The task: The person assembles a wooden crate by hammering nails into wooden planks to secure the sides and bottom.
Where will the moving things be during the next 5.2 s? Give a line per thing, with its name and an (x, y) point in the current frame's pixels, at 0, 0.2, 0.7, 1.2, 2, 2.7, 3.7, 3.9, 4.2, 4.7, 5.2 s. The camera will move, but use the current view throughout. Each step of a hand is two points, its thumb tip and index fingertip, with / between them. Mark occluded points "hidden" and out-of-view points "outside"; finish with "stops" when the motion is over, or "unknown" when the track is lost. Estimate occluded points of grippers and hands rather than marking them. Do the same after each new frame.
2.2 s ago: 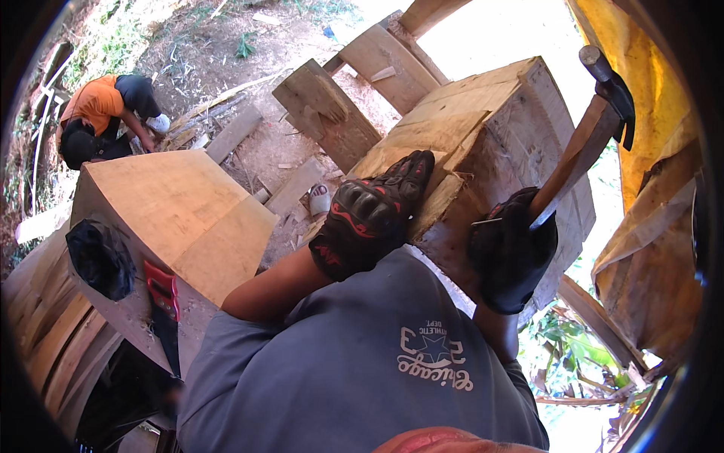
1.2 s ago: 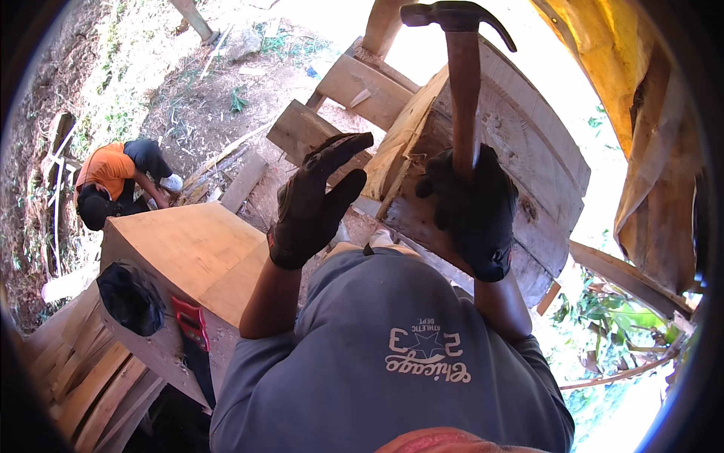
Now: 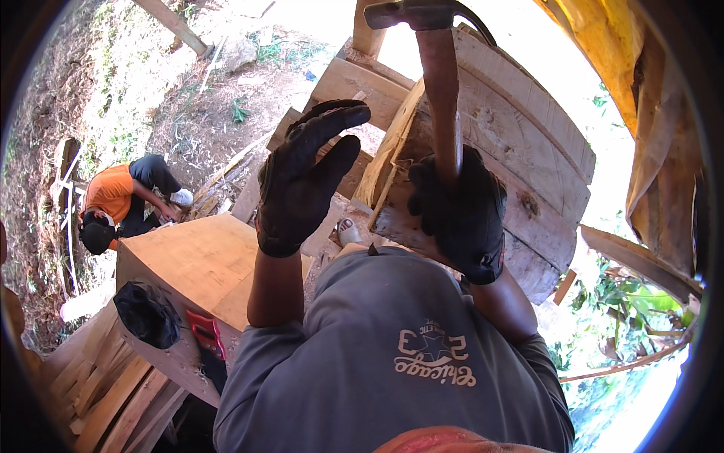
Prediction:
claw hammer with wooden handle: (441, 84) (442, 83) (441, 83) (424, 87) (438, 88) (474, 221) (470, 215) (545, 220) (534, 214) (554, 231) (472, 204)
left hand: (353, 146)/(361, 114) (355, 147)/(363, 116) (343, 152)/(349, 121) (398, 197)/(412, 169) (410, 181)/(415, 172) (411, 180)/(413, 164) (408, 177)/(409, 167) (410, 178)/(410, 167) (405, 176)/(406, 163) (412, 196)/(415, 156) (409, 230)/(373, 152)
right hand: (416, 168)/(429, 170) (416, 167)/(431, 172) (417, 170)/(432, 170) (410, 175)/(429, 173) (438, 187)/(444, 173) (474, 295)/(489, 268) (463, 285)/(482, 256) (490, 282)/(509, 258) (500, 281)/(511, 258) (488, 275)/(510, 251) (469, 279)/(484, 256)

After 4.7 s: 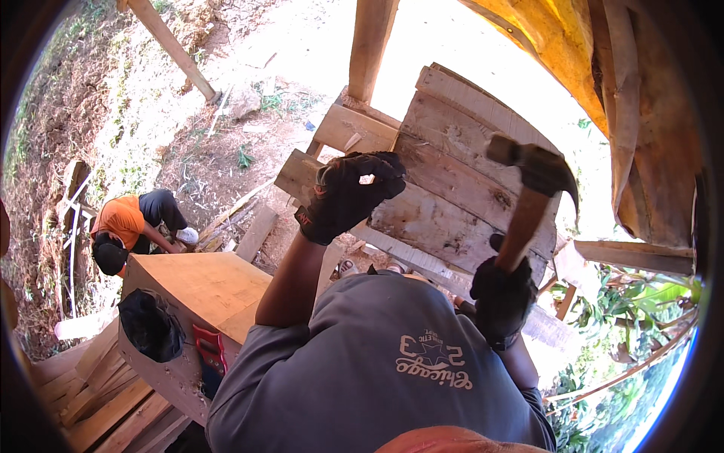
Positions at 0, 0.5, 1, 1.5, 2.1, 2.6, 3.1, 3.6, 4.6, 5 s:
claw hammer with wooden handle: (527, 217) (452, 207) (480, 189) (488, 133) (463, 205) (571, 207) (564, 225) (456, 211) (596, 281) (591, 271)
left hand: (400, 199)/(400, 167) (401, 233)/(368, 173) (397, 227)/(368, 175) (402, 224)/(374, 174) (399, 226)/(368, 176) (400, 223)/(373, 176) (400, 224)/(372, 174) (401, 224)/(370, 175) (396, 235)/(367, 178) (396, 234)/(364, 181)
right hand: (474, 265)/(492, 244) (458, 272)/(470, 252) (493, 261)/(508, 228) (521, 217)/(525, 180) (466, 274)/(477, 247) (521, 269)/(536, 248) (499, 265)/(508, 254) (467, 268)/(474, 261) (543, 283)/(517, 279) (527, 282)/(510, 279)

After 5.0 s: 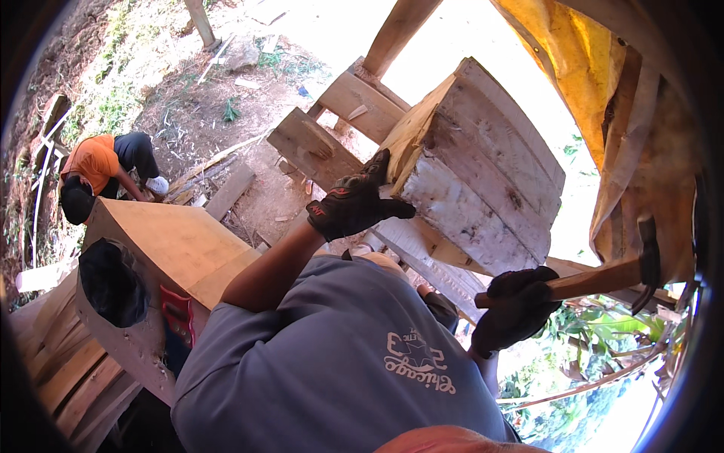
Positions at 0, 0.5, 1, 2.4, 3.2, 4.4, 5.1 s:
claw hammer with wooden handle: (593, 281) (564, 261) (466, 204) (532, 137) (498, 129) (482, 117) (479, 118)
left hand: (409, 213)/(380, 152) (410, 210)/(386, 150) (416, 212)/(384, 156) (404, 186)/(386, 134) (375, 209)/(364, 167) (145, 255)/(138, 243) (149, 263)/(139, 256)
right hand: (537, 282)/(518, 277) (504, 272)/(488, 268) (455, 266)/(460, 271) (516, 183)/(509, 192) (503, 182)/(497, 179) (491, 171)/(483, 156) (491, 173)/(486, 169)

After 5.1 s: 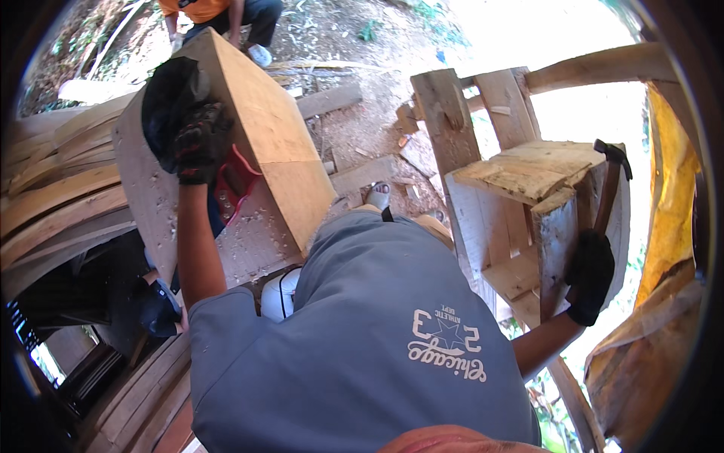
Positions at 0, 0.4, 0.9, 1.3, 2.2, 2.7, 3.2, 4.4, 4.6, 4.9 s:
claw hammer with wooden handle: (608, 197) (610, 203) (610, 199) (608, 196) (599, 198) (598, 193) (599, 197) (613, 215) (610, 215) (601, 210)
left hand: (228, 118)/(220, 106) (212, 116)/(214, 102) (290, 119)/(286, 107) (424, 201)/(417, 189) (430, 203)/(419, 203) (485, 162)/(476, 153) (512, 167)/(521, 165) (531, 266)/(544, 259) (524, 257)/(530, 249) (514, 246)/(519, 237)
right hand: (589, 244)/(586, 238) (591, 238)/(587, 239) (588, 238)/(588, 245) (595, 236)/(588, 240) (577, 241)/(576, 236) (573, 235)/(573, 239) (572, 235)/(574, 240) (559, 266)/(570, 255) (552, 267)/(563, 258) (545, 249)/(554, 247)

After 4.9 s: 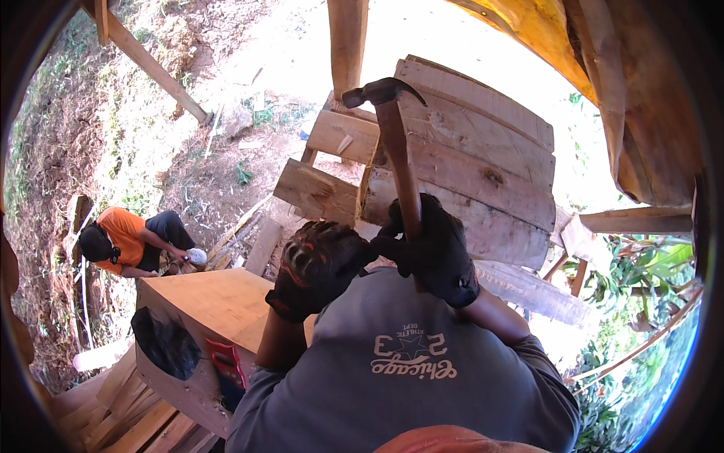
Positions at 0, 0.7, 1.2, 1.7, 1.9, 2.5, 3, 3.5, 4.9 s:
claw hammer with wooden handle: (396, 149) (411, 160) (416, 158) (406, 146) (440, 118) (458, 115) (464, 122) (459, 125) (447, 127)
left hand: (369, 258)/(363, 249) (369, 256)/(371, 244) (382, 254)/(380, 239) (381, 249)/(381, 235) (392, 253)/(386, 249) (398, 230)/(368, 218) (394, 229)/(379, 215) (385, 238)/(380, 228) (380, 217)/(377, 202)
right hand: (378, 239)/(398, 221) (383, 245)/(404, 228) (389, 244)/(410, 226) (401, 233)/(415, 211) (437, 194)/(439, 182) (447, 187)/(452, 181) (447, 203)/(454, 185) (438, 199)/(447, 186) (433, 199)/(440, 190)

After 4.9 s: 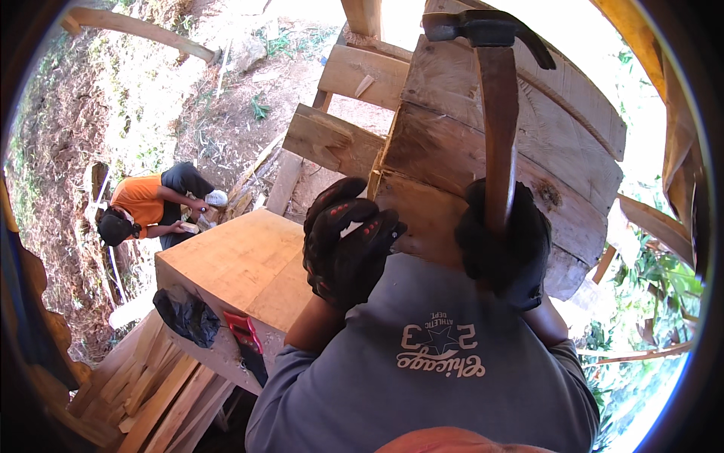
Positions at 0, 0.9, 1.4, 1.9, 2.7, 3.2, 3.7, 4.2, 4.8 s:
claw hammer with wooden handle: (500, 111) (479, 232) (460, 240) (524, 224) (529, 224) (580, 234) (489, 222) (481, 222) (610, 262)
left hand: (393, 225)/(388, 214) (396, 194)/(390, 190) (400, 184)/(391, 183) (398, 187)/(388, 187) (401, 189)/(390, 188) (403, 192)/(393, 192) (404, 193)/(392, 194) (401, 195)/(387, 194) (418, 209)/(367, 147)
right hand: (464, 218)/(476, 201) (462, 314)/(483, 288) (464, 314)/(479, 289) (494, 313)/(510, 287) (509, 306)/(528, 281) (500, 302)/(531, 272) (483, 300)/(508, 268) (483, 296)/(505, 264) (507, 300)/(527, 276)

